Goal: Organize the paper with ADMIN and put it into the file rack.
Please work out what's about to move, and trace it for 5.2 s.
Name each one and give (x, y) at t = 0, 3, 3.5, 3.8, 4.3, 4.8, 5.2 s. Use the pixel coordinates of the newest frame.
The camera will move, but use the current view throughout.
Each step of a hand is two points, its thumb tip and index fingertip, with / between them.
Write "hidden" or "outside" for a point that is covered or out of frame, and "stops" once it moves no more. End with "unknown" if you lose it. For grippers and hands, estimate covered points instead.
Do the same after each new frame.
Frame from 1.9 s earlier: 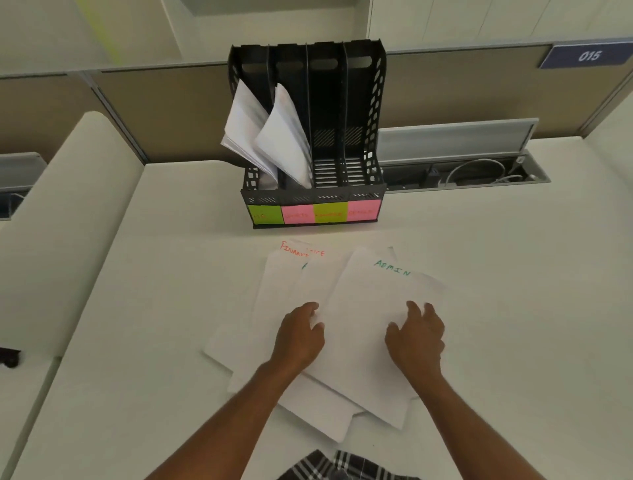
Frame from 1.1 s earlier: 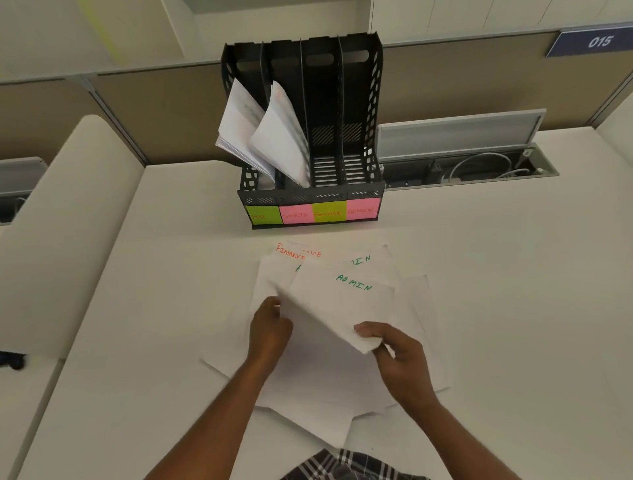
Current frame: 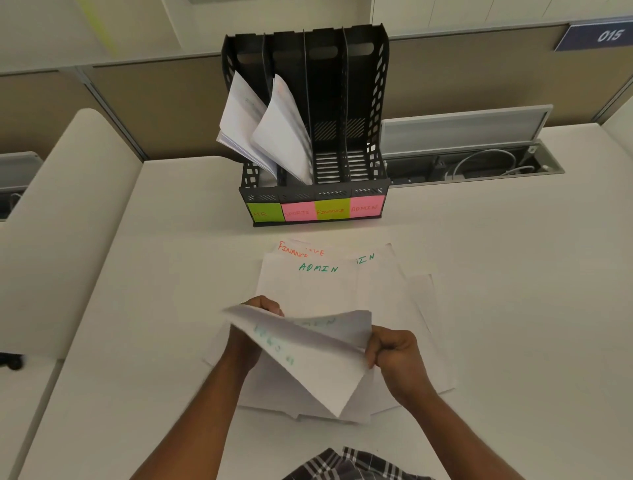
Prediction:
stack of white papers marked ADMIN: (309, 354) hidden hidden (310, 337) (331, 295) (330, 277) (328, 259)
single white sheet marked ADMIN: (427, 322) (391, 327) (400, 255) (413, 209) (333, 295) hidden hidden
right hand: (380, 368)/(368, 365) (419, 297)/(418, 298) (470, 253)/(468, 256) (469, 262)/(474, 259) (383, 340)/(382, 323) (379, 274)/(372, 265) (360, 262)/(360, 247)

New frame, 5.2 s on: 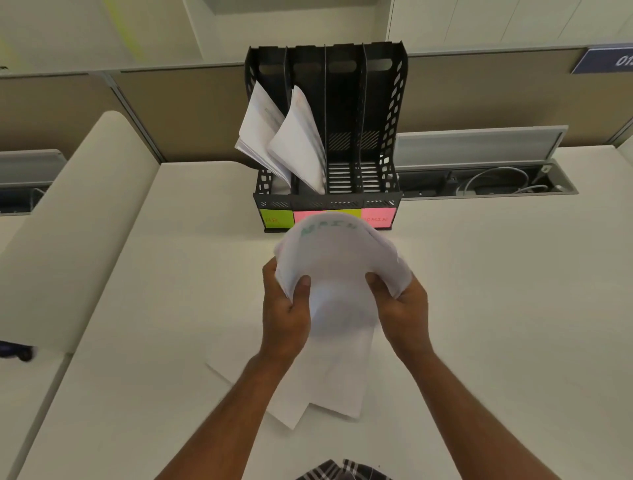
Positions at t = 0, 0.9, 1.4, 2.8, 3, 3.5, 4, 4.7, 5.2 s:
stack of white papers marked ADMIN: (339, 269) (340, 336) (350, 327) (350, 329) (349, 330) (358, 329) (353, 328) stops
left hand: (306, 276)/(290, 253) (293, 302)/(290, 310) (274, 295)/(268, 291) (292, 290)/(301, 287) (302, 291)/(309, 292) (283, 284)/(272, 263) (295, 283)/(305, 285) (277, 272)/(280, 275) (279, 273)/(289, 265)
right hand: (371, 274)/(372, 259) (380, 308)/(377, 305) (400, 304)/(396, 299) (403, 307)/(402, 302) (401, 307)/(399, 302) (420, 309)/(417, 304) (406, 306)/(406, 300) (418, 309)/(415, 304) (410, 308)/(411, 303)

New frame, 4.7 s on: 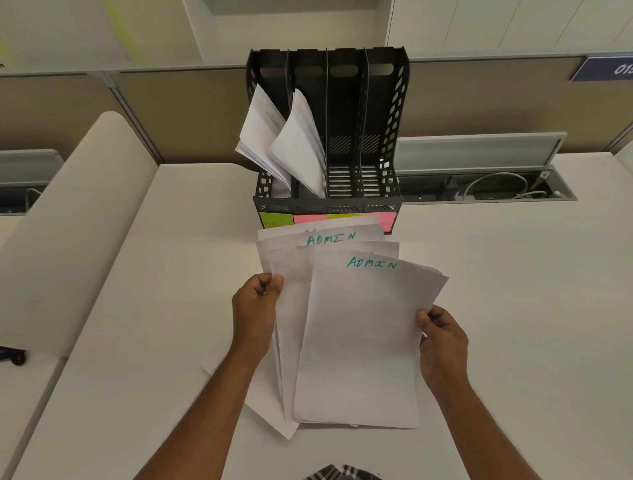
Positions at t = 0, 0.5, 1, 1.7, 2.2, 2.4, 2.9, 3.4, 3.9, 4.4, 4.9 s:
stack of white papers marked ADMIN: (352, 332) (353, 334) (353, 335) (351, 339) (349, 291) (349, 242) (341, 268) (337, 288) (348, 233) (403, 103) (378, 104)
left hand: (277, 277)/(280, 280) (279, 278)/(289, 269) (281, 273)/(292, 282) (283, 272)/(293, 273) (300, 278)/(257, 232) (296, 257)/(285, 220) (309, 270)/(305, 248) (306, 299)/(299, 272) (319, 201)/(326, 199) (405, 128)/(413, 130) (383, 122)/(392, 133)
right hand: (418, 315)/(416, 310) (410, 314)/(412, 309) (418, 315)/(421, 313) (403, 305)/(406, 310) (402, 276)/(409, 261) (402, 257)/(406, 243) (375, 271)/(379, 255) (365, 292)/(367, 277) (395, 261)/(377, 252) (425, 143)/(418, 136) (388, 142)/(386, 143)

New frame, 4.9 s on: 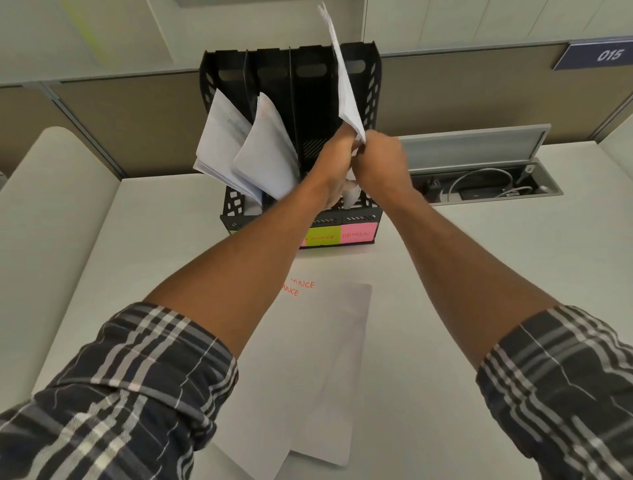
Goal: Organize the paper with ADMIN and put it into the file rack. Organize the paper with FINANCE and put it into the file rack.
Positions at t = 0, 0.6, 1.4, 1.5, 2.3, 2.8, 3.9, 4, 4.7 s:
stack of white papers marked ADMIN: (348, 109) (356, 155) (351, 168) stops
stack of white papers marked FINANCE: (299, 368) (299, 368) (289, 385) (295, 382) (308, 309) (302, 338) (331, 367) (335, 368) (319, 379)
left hand: (354, 130)/(366, 140) (344, 149)/(343, 149) (248, 349)/(234, 337) (257, 353)/(243, 342) (270, 321)/(262, 299) (251, 317)/(262, 332) (257, 342)/(258, 342) (259, 345)/(244, 323) (266, 336)/(267, 337)
right hand: (362, 150)/(360, 150) (370, 191)/(370, 197) (346, 355)/(358, 344) (342, 355)/(354, 344) (354, 308)/(356, 317) (360, 312)/(358, 318) (400, 333)/(396, 332) (405, 332)/(401, 330) (379, 340)/(376, 338)

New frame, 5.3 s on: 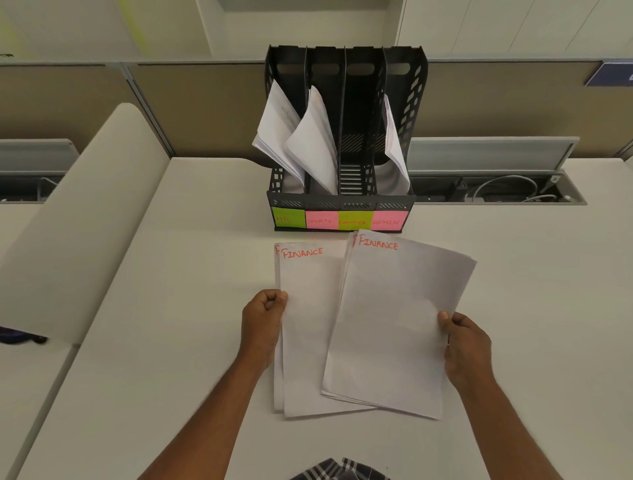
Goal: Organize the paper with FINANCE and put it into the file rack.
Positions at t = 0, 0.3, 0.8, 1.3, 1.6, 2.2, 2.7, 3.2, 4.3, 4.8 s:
stack of white papers marked FINANCE: (371, 327) (368, 331) (363, 331) (365, 330) (364, 332) (362, 330) (361, 334) (374, 337) (366, 341) (354, 342)
left hand: (283, 295)/(285, 294) (294, 300)/(303, 289) (303, 293)/(312, 289) (300, 293)/(306, 290) (305, 293)/(313, 290) (304, 292)/(312, 288) (306, 295)/(312, 295) (294, 295)/(293, 282) (300, 287)/(307, 285) (315, 300)/(292, 272)
right hand: (439, 315)/(435, 313) (422, 314)/(421, 315) (413, 314)/(411, 317) (418, 314)/(416, 315) (416, 314)/(414, 316) (412, 315)/(410, 315) (410, 316)/(407, 318) (441, 323)/(437, 320) (417, 324)/(419, 326) (394, 315)/(406, 304)

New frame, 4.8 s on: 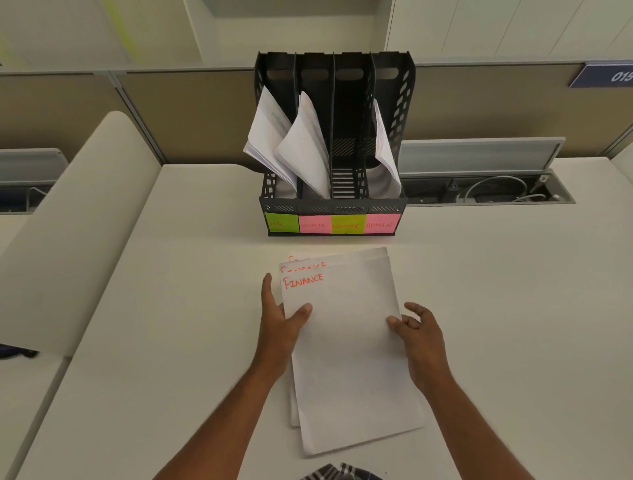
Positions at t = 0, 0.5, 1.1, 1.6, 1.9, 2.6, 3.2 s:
stack of white papers marked FINANCE: (349, 346) (347, 243) (341, 287) (342, 228) (342, 193) (343, 130) (349, 142)
left hand: (309, 305)/(286, 277) (302, 258)/(296, 229) (303, 297)/(307, 293) unknown
right hand: (389, 318)/(400, 306) (391, 268)/(399, 266) (367, 295)/(373, 273) unknown

